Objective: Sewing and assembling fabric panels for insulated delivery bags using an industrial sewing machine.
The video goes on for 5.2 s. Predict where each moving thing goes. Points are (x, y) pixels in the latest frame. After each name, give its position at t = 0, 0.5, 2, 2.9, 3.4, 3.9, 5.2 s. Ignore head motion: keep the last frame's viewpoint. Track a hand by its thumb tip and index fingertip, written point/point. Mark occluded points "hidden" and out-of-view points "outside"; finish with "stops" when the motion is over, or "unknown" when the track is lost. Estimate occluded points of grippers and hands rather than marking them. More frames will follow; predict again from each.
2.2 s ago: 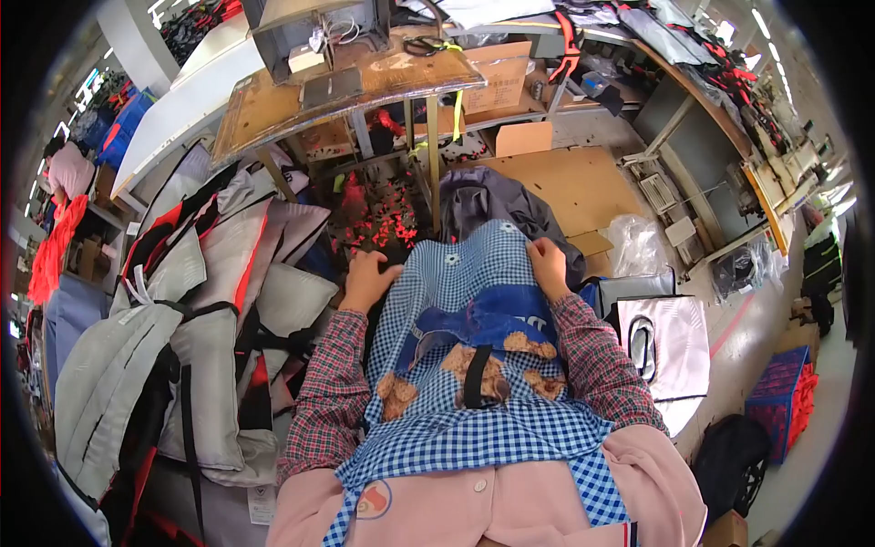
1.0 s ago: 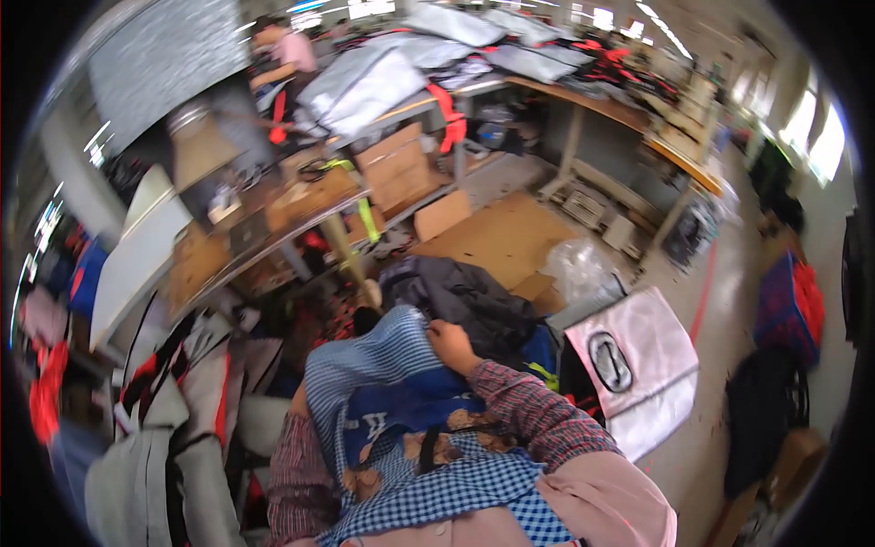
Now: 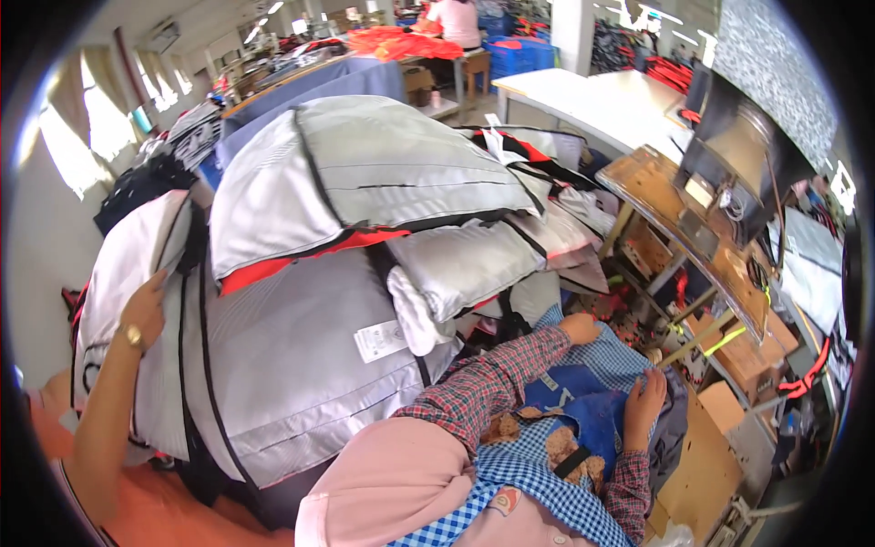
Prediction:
silver fabric bag panel with black trim and oval opening: (526, 157) (526, 157) (526, 157) (470, 144) (510, 139) (473, 165) (527, 270)
left hand: (598, 331)/(588, 326) (644, 321)/(642, 304) (646, 415)/(655, 399) (437, 148)/(433, 150) (370, 115)/(368, 109) (352, 170)/(343, 164) (621, 449)/(641, 428)
right hand: (642, 383)/(649, 372) (635, 374)/(640, 365) (641, 398)/(645, 394) (651, 388)/(655, 379) (620, 274)/(633, 246) (551, 265)/(556, 241) (642, 315)/(637, 301)

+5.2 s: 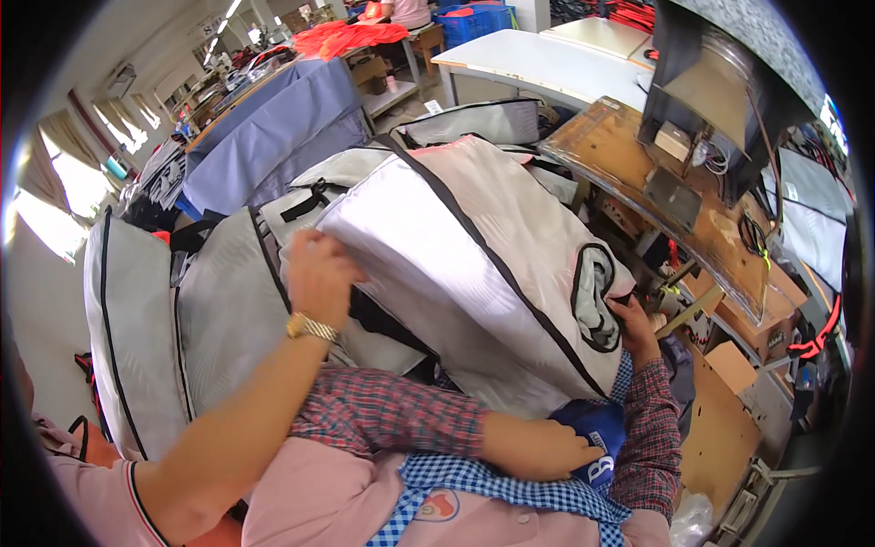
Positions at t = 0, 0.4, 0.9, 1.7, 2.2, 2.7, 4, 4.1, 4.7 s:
silver fabric bag panel with black trim and oval opening: (485, 260) (479, 189) (388, 165) (324, 212) (287, 292) (328, 224) (440, 254) (441, 258) (462, 273)
left hand: (563, 476)/(593, 450) (612, 314)/(644, 265) (463, 249)/(476, 219) (483, 391)/(478, 383) (472, 380)/(475, 350) (51, 387)/(55, 314) (325, 249)/(324, 227) (331, 261)/(330, 238) (430, 457)/(447, 440)
right hand: (610, 302)/(606, 285) (597, 321)/(597, 301) (543, 285)/(540, 273) (513, 303)/(503, 272) (550, 227)/(554, 232) (534, 223)/(542, 236) (625, 199)/(605, 199) (626, 201)/(606, 199) (616, 264)/(621, 245)

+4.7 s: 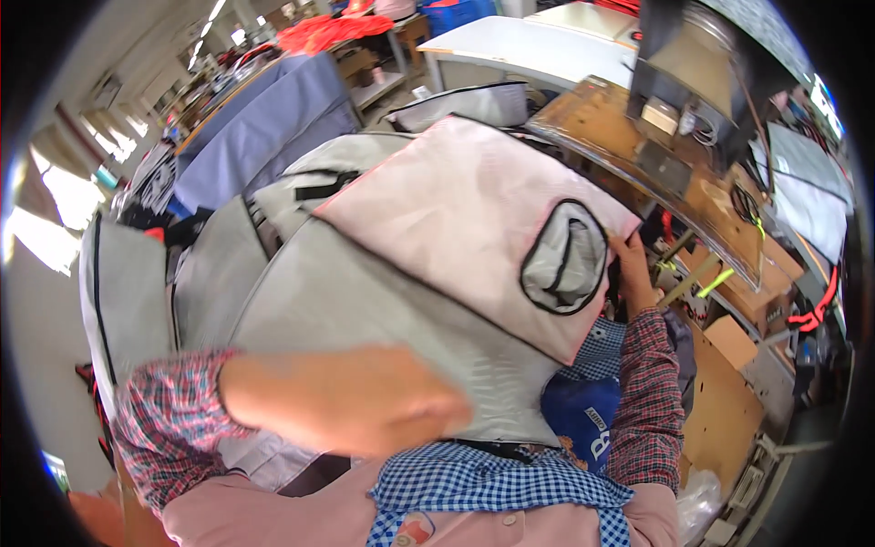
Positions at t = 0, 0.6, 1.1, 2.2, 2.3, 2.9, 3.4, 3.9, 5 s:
silver fabric bag panel with black trim and oval opening: (458, 246) (528, 234) (556, 204) (568, 198) (560, 198) (512, 247) (526, 246) (587, 216) (607, 185)
left hand: (437, 423)/(453, 406) (641, 176)/(623, 168) (650, 142)/(627, 142) (648, 113)/(627, 114) (644, 115)/(621, 117) (609, 223)/(615, 200) (572, 171)/(555, 132) (634, 162)/(607, 141) (657, 136)/(632, 116)
right hand: (610, 234)/(614, 216) (642, 212)/(643, 192) (681, 158)/(673, 162) (702, 142)/(699, 147) (707, 155)/(703, 158) (606, 286)/(593, 265) (576, 227)/(583, 211) (676, 225)/(669, 212) (676, 142)/(675, 148)

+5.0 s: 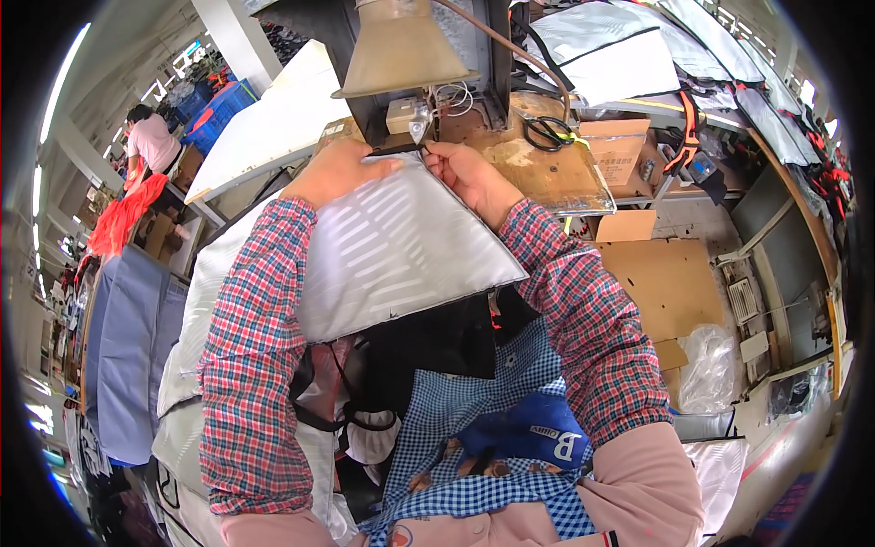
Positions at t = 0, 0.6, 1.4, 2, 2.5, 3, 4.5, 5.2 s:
silver fabric bag panel with black trim and oval opening: (383, 253) (386, 251) (404, 409) (528, 393) (512, 407) (507, 371) (504, 298) (523, 396)
left hand: (395, 166)/(364, 160) (390, 160)/(359, 151) (407, 325)/(283, 243) (562, 509)/(558, 497) (585, 510)/(581, 501) (415, 215)/(419, 235) (397, 133)/(406, 140) (452, 399)/(485, 390)
right hand: (427, 143)/(428, 153) (431, 131)/(435, 140) (578, 354)/(554, 278) (717, 386)/(708, 363) (505, 278)/(520, 280) (507, 221)/(523, 231) (480, 148)/(492, 160) (481, 289)/(488, 276)

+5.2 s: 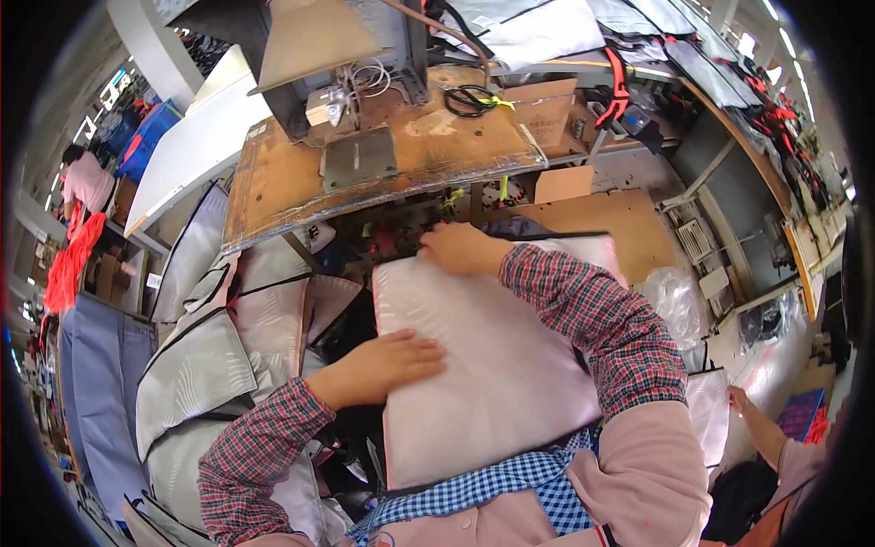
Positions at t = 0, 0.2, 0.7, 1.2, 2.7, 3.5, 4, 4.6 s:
silver fabric bag panel with black trim and oval opening: (485, 362) (482, 365) (460, 323) (444, 258) (434, 218) (642, 190) (617, 231) (591, 270)
left hand: (413, 378)/(445, 363) (403, 329)/(415, 319) (397, 301)/(411, 283) (339, 158)/(345, 170) (327, 124)/(334, 125) (408, 368)/(380, 367) (405, 407)/(393, 399) (315, 364)/(316, 354)
right hand: (422, 264)/(427, 250) (444, 298)/(434, 277) (446, 242)/(459, 236) (402, 171)/(424, 176) (386, 125)/(403, 128) (704, 91)/(702, 95) unknown

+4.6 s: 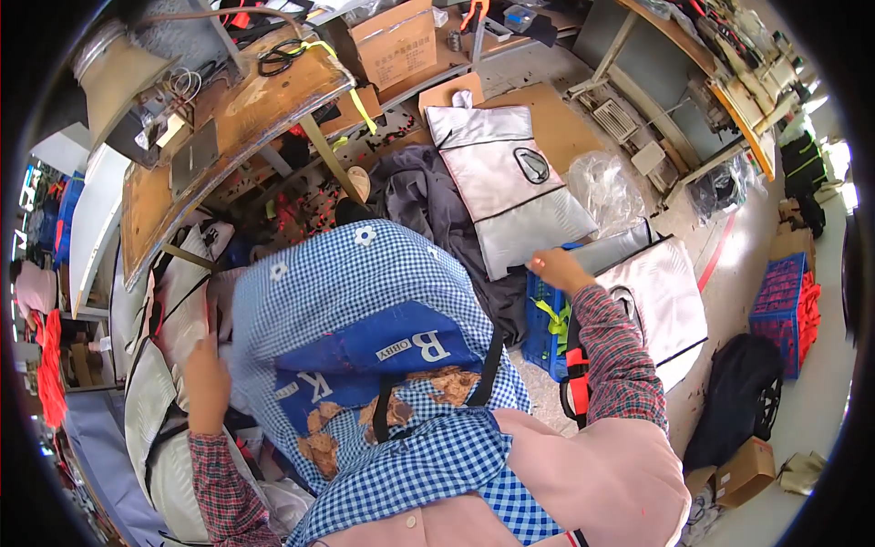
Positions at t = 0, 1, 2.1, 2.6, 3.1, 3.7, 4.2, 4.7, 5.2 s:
silver fabric bag panel with black trim and oval opening: (150, 390) (150, 390) (150, 390) (154, 403) (167, 399) (117, 456) (148, 411) (175, 379) (191, 350)
left hand: (219, 357)/(216, 347) (323, 360)/(321, 348) (160, 308)/(158, 311) (147, 370)/(137, 363) (141, 349)/(139, 352) unknown
right hand: (530, 264)/(538, 265) (492, 314)/(478, 327) (497, 261)/(490, 262) (470, 237)/(467, 241) (439, 236)/(438, 242) (178, 330)/(133, 283) (192, 322)/(192, 312) (266, 277)/(256, 267) (215, 265)/(199, 250)

